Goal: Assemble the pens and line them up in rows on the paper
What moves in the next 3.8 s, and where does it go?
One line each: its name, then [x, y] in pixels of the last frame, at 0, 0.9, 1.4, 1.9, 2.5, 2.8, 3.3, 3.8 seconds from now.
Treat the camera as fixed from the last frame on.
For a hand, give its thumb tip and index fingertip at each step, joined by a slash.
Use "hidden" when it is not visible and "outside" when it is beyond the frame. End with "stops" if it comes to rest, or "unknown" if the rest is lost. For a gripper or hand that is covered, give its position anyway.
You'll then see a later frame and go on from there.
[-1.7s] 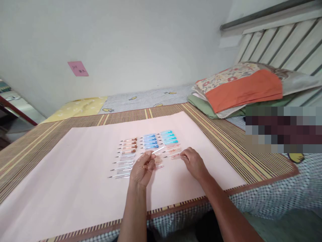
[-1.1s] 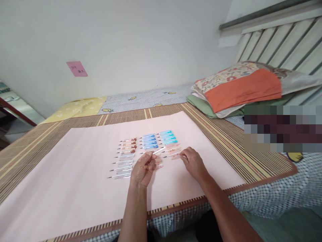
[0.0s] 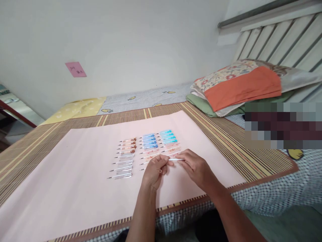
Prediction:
left hand: [170, 156]/[168, 161] [155, 150]/[156, 152] [154, 150]/[156, 152] [154, 151]/[156, 152] [154, 151]/[156, 152] [154, 151]/[156, 152] [152, 147]/[161, 151] [160, 147]/[168, 152]
right hand: [181, 159]/[174, 159] [187, 159]/[184, 161] [187, 156]/[183, 157] [187, 157]/[189, 159] [183, 158]/[186, 157] [182, 158]/[186, 156] [181, 155]/[183, 156] [172, 164]/[169, 163]

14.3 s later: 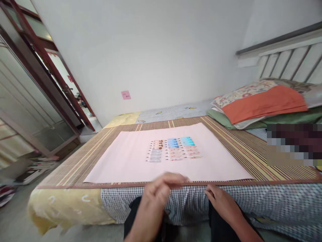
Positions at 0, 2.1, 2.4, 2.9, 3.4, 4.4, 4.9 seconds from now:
left hand: [163, 183]/[182, 182] [142, 143]/[147, 144] [141, 144]/[147, 144] [142, 144]/[147, 145] [140, 144]/[147, 145] [141, 145]/[147, 146] [135, 167]/[139, 167]

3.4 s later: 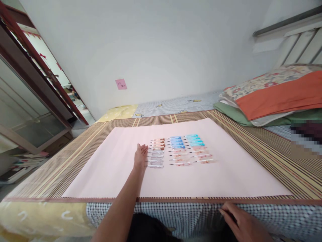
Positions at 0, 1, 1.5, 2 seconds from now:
left hand: [137, 144]/[145, 144] [138, 145]/[146, 146] [129, 179]/[135, 177] [141, 236]/[141, 215]

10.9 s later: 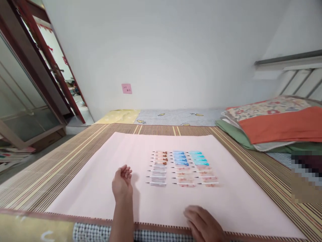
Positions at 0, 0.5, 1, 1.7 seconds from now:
right hand: [192, 221]/[182, 213] [165, 187]/[160, 184] [162, 189]/[160, 192] [166, 182]/[165, 187]

